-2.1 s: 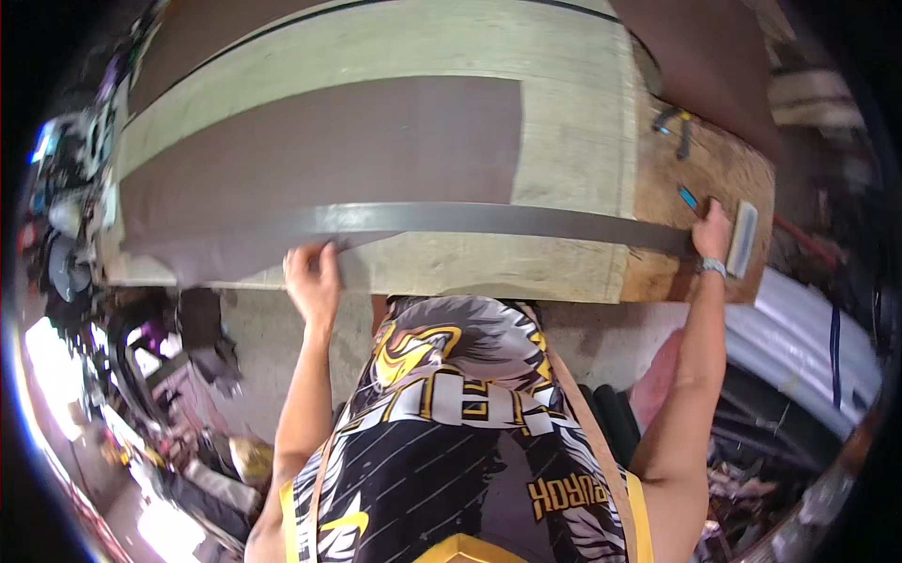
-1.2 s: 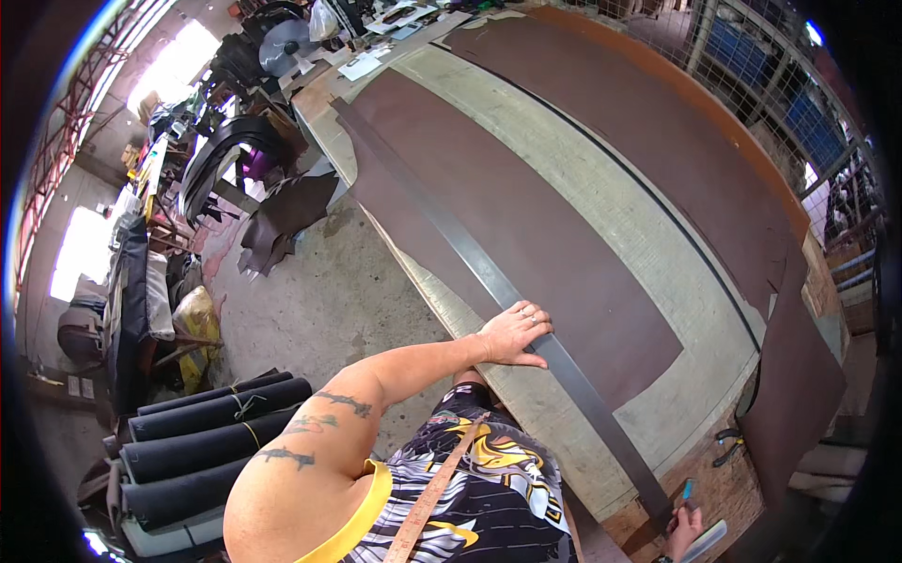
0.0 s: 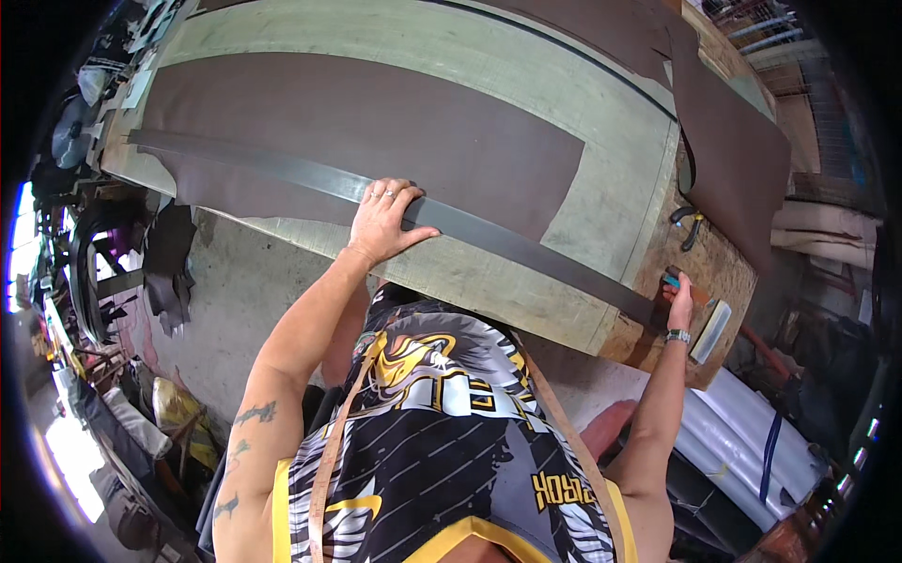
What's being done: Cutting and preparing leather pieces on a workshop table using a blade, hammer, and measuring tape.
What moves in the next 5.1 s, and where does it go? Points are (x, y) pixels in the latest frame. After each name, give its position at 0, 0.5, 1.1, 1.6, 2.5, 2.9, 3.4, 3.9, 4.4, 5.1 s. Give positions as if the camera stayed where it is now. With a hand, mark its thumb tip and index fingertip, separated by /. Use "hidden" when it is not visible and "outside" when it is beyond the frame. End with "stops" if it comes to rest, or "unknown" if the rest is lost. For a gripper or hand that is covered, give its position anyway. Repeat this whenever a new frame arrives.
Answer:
long steel ruler: (381, 198) (389, 194) (423, 183) stops
blue utility knife with leather-wrapped handle: (684, 286) (706, 282) (572, 137) (196, 72) (171, 88) (161, 90) (168, 91) (223, 92) (221, 105) (384, 121)
left hand: (436, 233)/(417, 194) (434, 226)/(424, 192) (274, 165)/(250, 145) (199, 123)/(174, 119) (193, 127)/(168, 126) (201, 133)/(167, 125) (203, 134)/(168, 126) (201, 135)/(166, 128) (284, 148)/(226, 136) (449, 214)/(365, 182)
right hand: (682, 273)/(673, 272) (702, 262)/(688, 263) (556, 115)/(546, 124) (177, 82)/(194, 91) (156, 107)/(171, 95) (160, 108)/(170, 98) (167, 109)/(175, 103) (215, 115)/(224, 107) (211, 106)/(224, 97) (368, 144)/(384, 133)

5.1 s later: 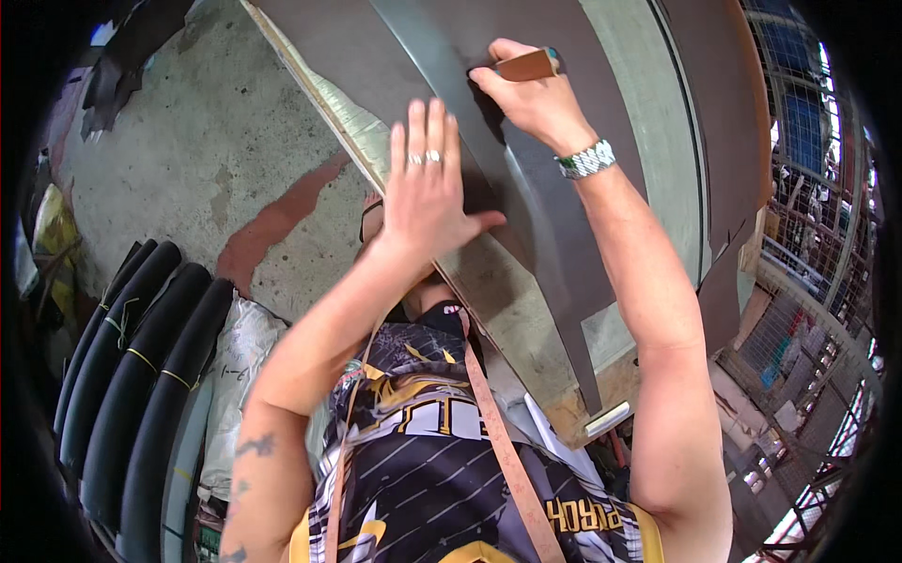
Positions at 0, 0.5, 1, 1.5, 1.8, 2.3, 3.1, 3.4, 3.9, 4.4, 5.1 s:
blue utility knife with leather-wrapped handle: (517, 68) (580, 217) (571, 189) (619, 306) (613, 252) (682, 267) (653, 329) (640, 341) (592, 319) (568, 336) (564, 317)
long brown leather panel: (528, 31) (528, 31) (528, 31) (528, 31) (528, 31) (481, 35) (555, 104) stops
left hand: (492, 196)/(441, 103) (479, 173)/(426, 87) (530, 269)/(499, 203) (518, 278)/(494, 213) (498, 283)/(499, 221) (471, 264)/(505, 234) (499, 239)/(528, 209) (519, 236)/(530, 206) (591, 209)/(624, 171) unknown
right hand: (483, 73)/(502, 75) (540, 194)/(549, 186) (550, 205)/(552, 194) (614, 313)/(615, 302) (610, 265)/(622, 258) (667, 270)/(673, 266) (666, 325)/(654, 315) (656, 336)/(644, 322) (588, 326)/(598, 313) (556, 347)/(575, 332) (560, 334)/(572, 317)

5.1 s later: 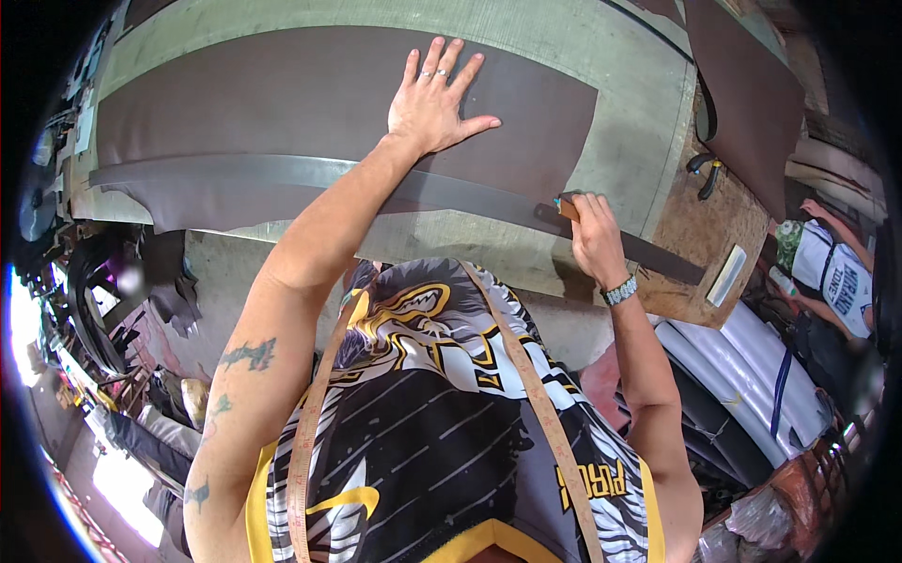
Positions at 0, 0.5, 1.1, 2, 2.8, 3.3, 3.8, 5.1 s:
blue utility knife with leather-wrapped handle: (567, 207) (659, 162) (671, 172) (121, 119) (118, 125) (126, 120) (235, 84) (540, 105)
left hand: (497, 121)/(480, 54) (499, 112)/(481, 51) (399, 137)/(382, 99) (181, 145)/(158, 145) (194, 145)/(150, 148) (195, 141)/(148, 145) (193, 138)/(146, 145) (507, 164)/(415, 130)
right hand: (578, 224)/(573, 202) (663, 151)/(647, 142) (662, 154)/(655, 164) (123, 122)/(144, 112) (136, 128)/(142, 115) (147, 123)/(153, 115) (236, 112)/(246, 100) (511, 127)/(527, 109)

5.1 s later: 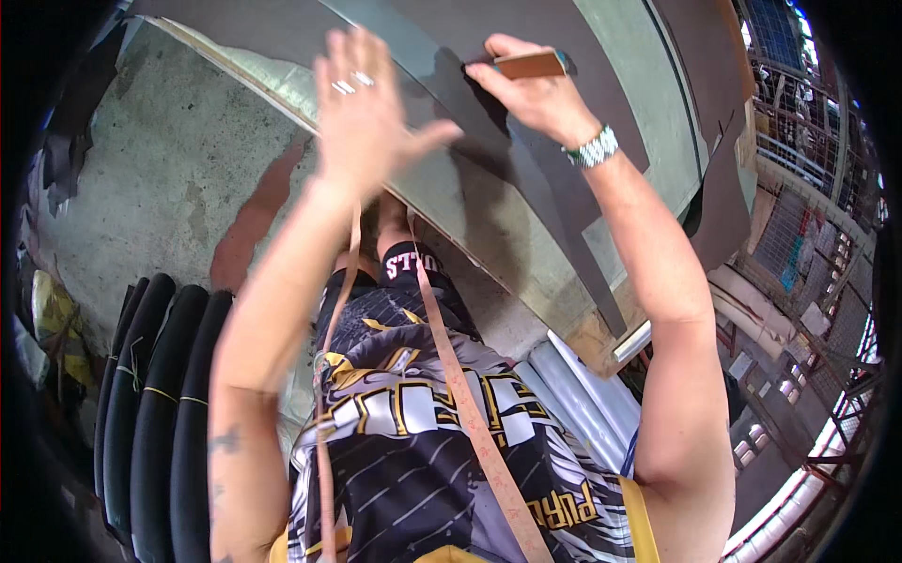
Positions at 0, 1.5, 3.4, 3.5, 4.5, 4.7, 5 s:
blue utility knife with leather-wrapped handle: (521, 66) (633, 212) (657, 224) stops
long brown leather panel: (486, 17) (486, 17) outside outside outside (440, 7) (426, 24)
left hand: (440, 118)/(364, 32) (459, 141)/(404, 74) unknown
right hand: (471, 76)/(497, 70) (615, 214)/(645, 199) (579, 213)/(567, 215) (574, 221)/(564, 225) (602, 194)/(593, 195) (628, 192)/(628, 206) (618, 238)/(614, 256)

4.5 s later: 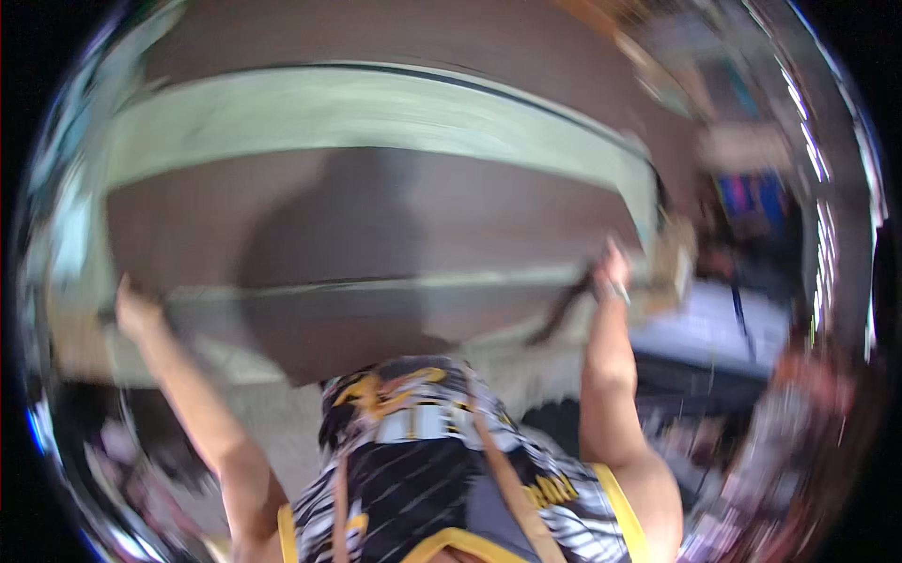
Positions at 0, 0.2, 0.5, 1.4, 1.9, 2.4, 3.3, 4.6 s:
blue utility knife with leather-wrapped handle: (637, 239) (637, 239) (637, 239) (605, 174) (170, 322) (125, 319) (120, 291) (323, 185)
long brown leather panel: (366, 218) (436, 215) (403, 203) (336, 219) (291, 177) (272, 181) (281, 162) (298, 189)
left hand: (128, 298)/(120, 284) (128, 251)/(134, 247) (150, 259)/(157, 249) (143, 315)/(148, 317) (140, 229)/(126, 241) (134, 224)/(120, 239) (138, 219)/(127, 226) (124, 249)/(131, 251)
right hand: (597, 243)/(590, 240) (610, 232)/(615, 236) (620, 250)/(625, 258) (599, 184)/(602, 173) (238, 317)/(219, 294) (184, 318)/(178, 297) (157, 262)/(159, 253) (372, 172)/(352, 183)

